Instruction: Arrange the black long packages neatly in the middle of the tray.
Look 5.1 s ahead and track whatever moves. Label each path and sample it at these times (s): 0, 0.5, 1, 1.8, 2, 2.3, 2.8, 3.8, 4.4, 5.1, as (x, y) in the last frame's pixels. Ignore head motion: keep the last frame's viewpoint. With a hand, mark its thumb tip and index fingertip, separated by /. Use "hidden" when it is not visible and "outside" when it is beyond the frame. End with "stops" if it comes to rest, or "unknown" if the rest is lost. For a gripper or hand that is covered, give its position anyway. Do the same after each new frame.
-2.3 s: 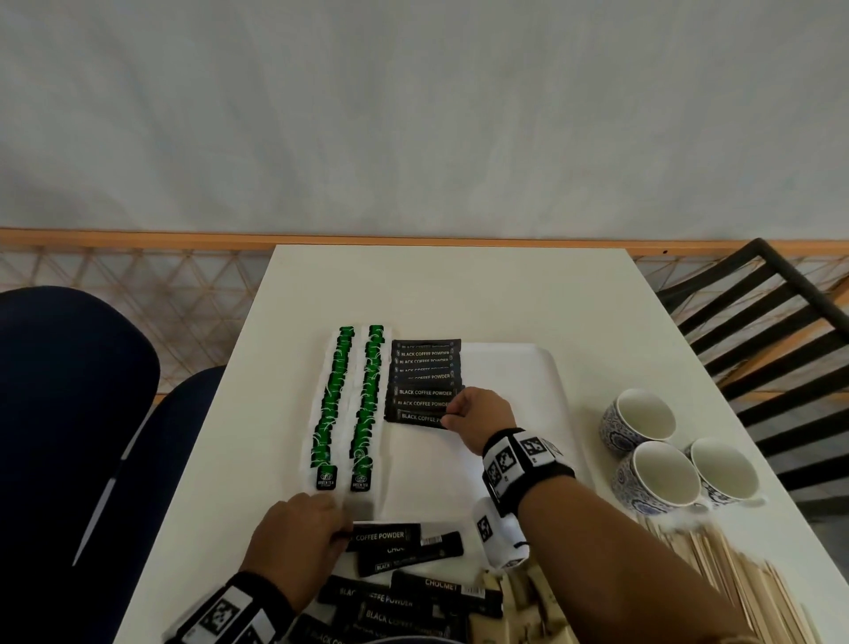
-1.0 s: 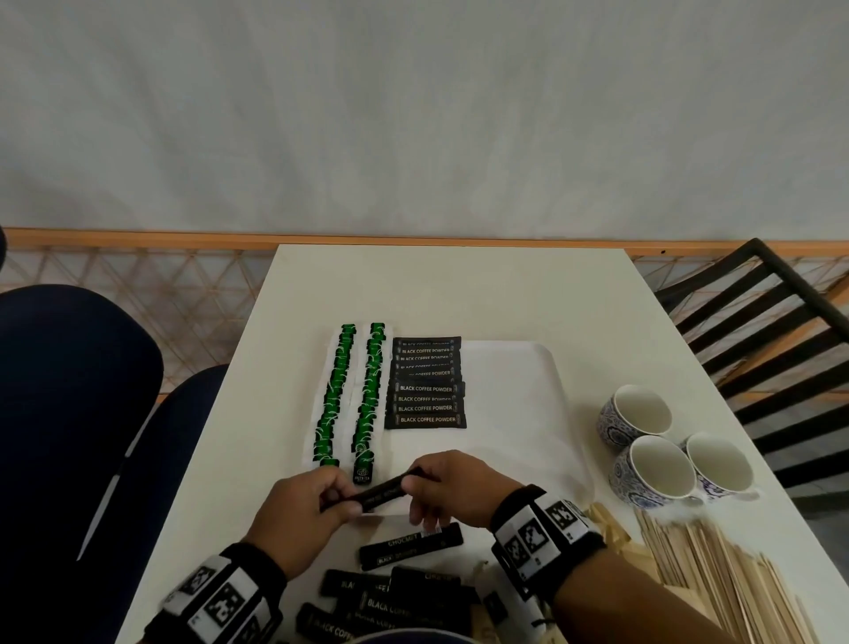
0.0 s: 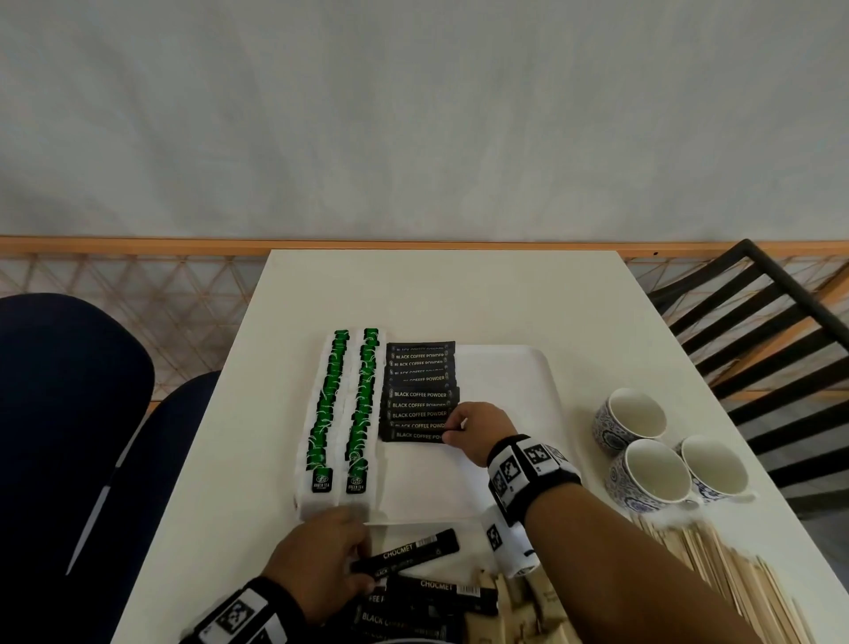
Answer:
black coffee stick packet: (409, 552) (408, 552) (394, 505) (394, 494) (420, 456) stops
black coffee stick packet: (444, 594) (444, 594) (444, 594) (444, 594) (444, 594) (444, 594) (444, 594) (413, 557) (423, 469) (420, 486)
left hand: (387, 580)/(374, 557) (383, 577)/(362, 561) (354, 525)/(354, 518) (346, 494)/(344, 490) (350, 493)/(352, 479) (344, 503)/(345, 494) (339, 518)/(341, 513) outside/(362, 593) (389, 625)/(375, 604) (379, 605)/(374, 586)
right hand: (445, 433)/(450, 430) (443, 427)/(452, 417) (416, 485)/(417, 493) (430, 494)/(427, 479) (455, 462)/(453, 457) (452, 441)/(452, 436) (448, 439)/(453, 433) (427, 574)/(442, 550) (448, 475)/(454, 474) (447, 496)/(454, 485)

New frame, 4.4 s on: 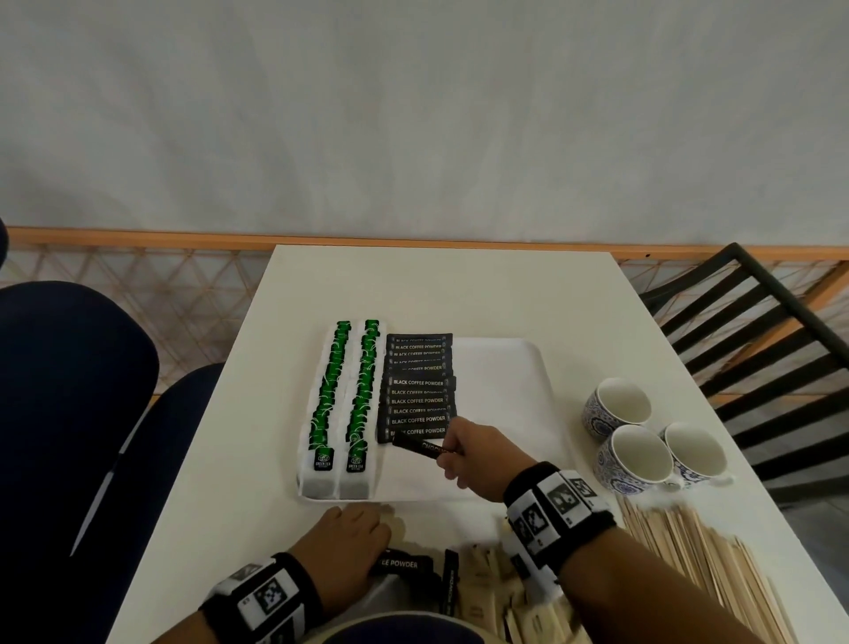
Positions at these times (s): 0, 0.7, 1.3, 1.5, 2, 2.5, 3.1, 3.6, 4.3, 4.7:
black coffee stick packet: (421, 446) (417, 465) (412, 440) stops
black coffee stick packet: hidden hidden (366, 521) (357, 519) (351, 527) (364, 512) (417, 457) stops
black coffee stick packet: hidden hidden (380, 540) (380, 540) (380, 540) (380, 540) (382, 553) (381, 553) (381, 505) (387, 499)
left hand: (385, 594)/(373, 575) (376, 574)/(372, 558) (365, 537)/(363, 507) (339, 529)/(346, 504) (326, 541)/(322, 533) (344, 537)/(353, 513) (360, 565)/(348, 547) (350, 546)/(341, 547) (345, 501)/(342, 514) (346, 499)/(349, 512)
right hand: (443, 455)/(449, 454) (442, 477)/(449, 467) (430, 435)/(436, 424) (430, 431)/(438, 417) (380, 514)/(377, 497) (396, 496)/(390, 491) (446, 451)/(446, 452) (442, 444)/(445, 441) (407, 497)/(403, 492) (419, 496)/(414, 491)

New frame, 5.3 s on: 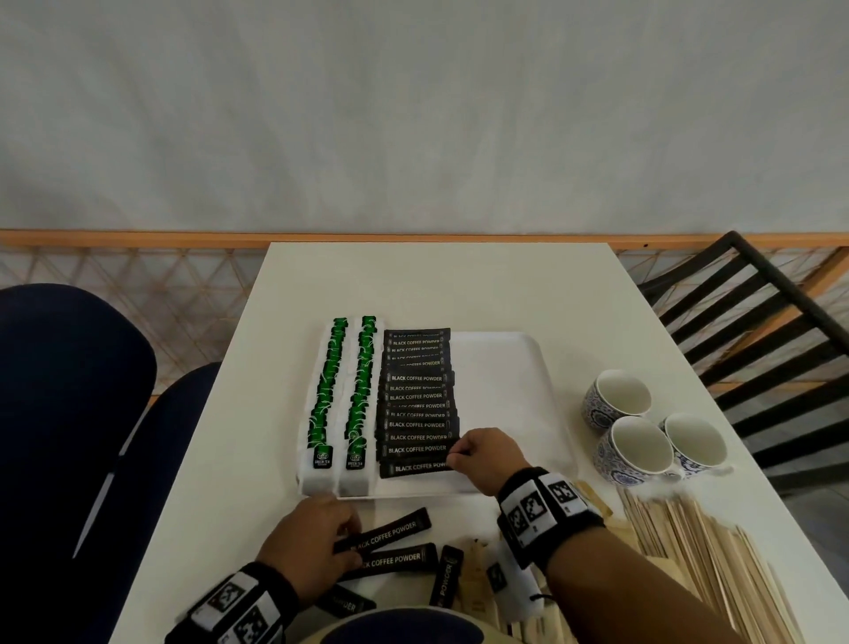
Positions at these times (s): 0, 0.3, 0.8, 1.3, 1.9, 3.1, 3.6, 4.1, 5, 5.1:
black coffee stick packet: (385, 534) (382, 536) (386, 514) (395, 507) (413, 474) (413, 469) (413, 469) (413, 469) hidden hidden
black coffee stick packet: (387, 562) (387, 562) (387, 562) (387, 562) (388, 554) (418, 482) stops
black coffee stick packet: (341, 601) (341, 601) (341, 601) (341, 601) (341, 601) (337, 588) (331, 585) (331, 581) (358, 478) (348, 458)
black coffee stick packet: (447, 576) (447, 576) (447, 576) (447, 576) (447, 576) (447, 576) (447, 576) (443, 583) (415, 493) (421, 464)
left hand: (372, 557)/(367, 535) (363, 553)/(353, 542) (351, 519)/(349, 530) (368, 521)/(363, 522) (367, 556)/(355, 557) (329, 601)/(326, 582) (329, 604)/(313, 575) (332, 593)/(312, 576) (350, 487)/(369, 499) (328, 481)/(353, 480)
right hand: (447, 455)/(448, 460) (444, 453)/(448, 450) (425, 448)/(431, 451) (430, 491)/(430, 493) (444, 464)/(444, 462) (448, 472)/(449, 474) (428, 487)/(437, 470) (427, 552)/(420, 543) (428, 504)/(425, 495) (443, 473)/(442, 470)

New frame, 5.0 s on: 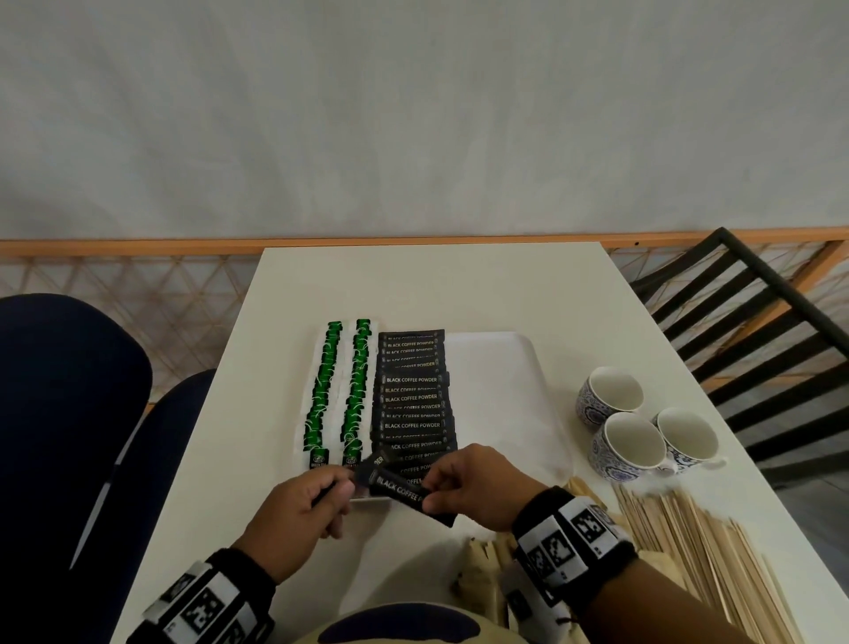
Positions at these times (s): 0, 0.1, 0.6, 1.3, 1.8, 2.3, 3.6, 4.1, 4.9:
black coffee stick packet: (350, 478) (340, 459) (320, 462) (336, 483) (425, 514) (503, 520) (411, 489) (405, 485) hidden
black coffee stick packet: (411, 494) (417, 464) (405, 475) (406, 457) (413, 471) (413, 471) hidden hidden hidden
black coffee stick packet: hidden hidden hidden hidden hidden outside (354, 562) (338, 555) (406, 491)
left hand: (345, 489)/(365, 500) (324, 484)/(348, 482) (304, 492)/(317, 455) (316, 500)/(331, 486) (371, 572)/(375, 547) outside (320, 581)/(330, 588) (303, 573)/(312, 581) (377, 486)/(379, 496)
right hand: (424, 504)/(421, 496) (438, 474)/(437, 470) (426, 473)/(426, 471) (398, 466)/(408, 442) (451, 508)/(446, 505) (527, 526)/(529, 527) (426, 478)/(431, 482) (426, 470)/(428, 472) (434, 481)/(430, 477)

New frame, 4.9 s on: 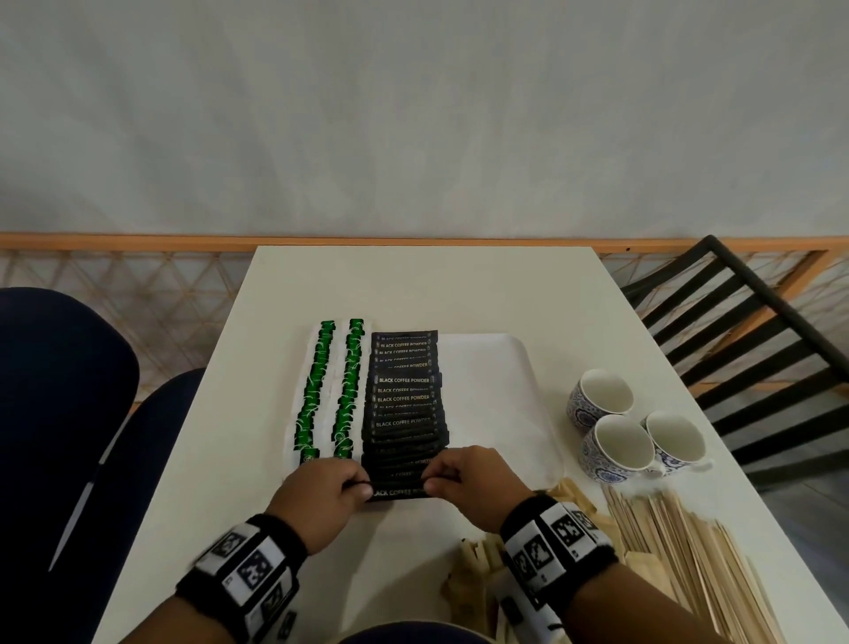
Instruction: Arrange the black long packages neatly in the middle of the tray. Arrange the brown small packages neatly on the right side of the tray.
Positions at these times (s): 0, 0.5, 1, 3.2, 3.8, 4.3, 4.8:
left hand: (368, 486)/(370, 495) (370, 472)/(379, 470) (365, 504)/(378, 485) unknown

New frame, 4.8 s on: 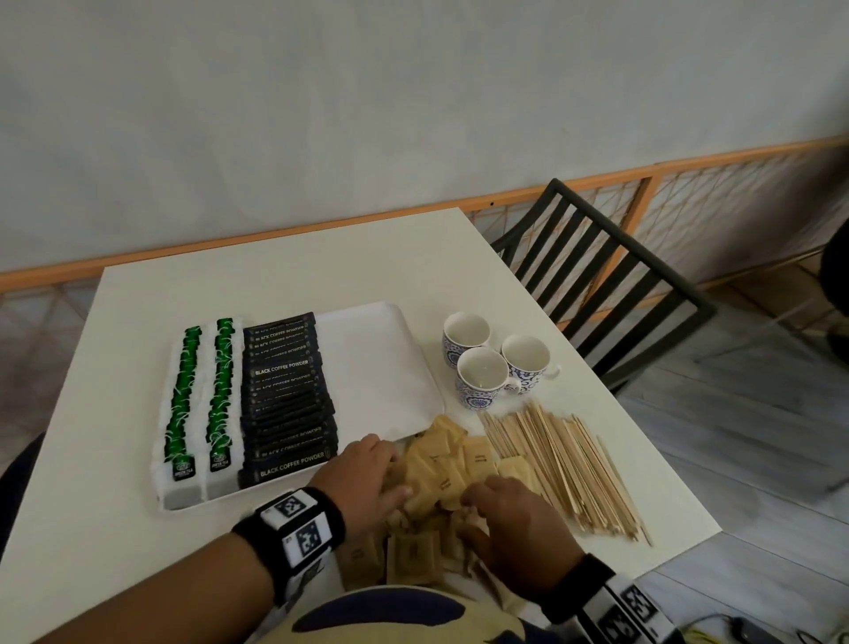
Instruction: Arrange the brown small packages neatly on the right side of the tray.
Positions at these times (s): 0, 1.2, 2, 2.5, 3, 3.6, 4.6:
bunch of small brown packets: (418, 481) (385, 436) (292, 420) (202, 420) (167, 469) (160, 460) (250, 395)
small brown packet: hidden (425, 447) (313, 401) (358, 326) (373, 333) (324, 323) (310, 322)
left hand: (414, 485)/(402, 457) (397, 428)/(388, 422) (283, 401)/(291, 400) (205, 388)/(200, 397) (159, 443)/(167, 452) (154, 426)/(153, 438) (238, 384)/(234, 361)
right hand: (453, 528)/(456, 513) (418, 440)/(428, 448) (314, 403)/(326, 402) (371, 322)/(377, 330) (385, 330)/(392, 338) (339, 320)/(338, 326) (312, 313)/(321, 317)

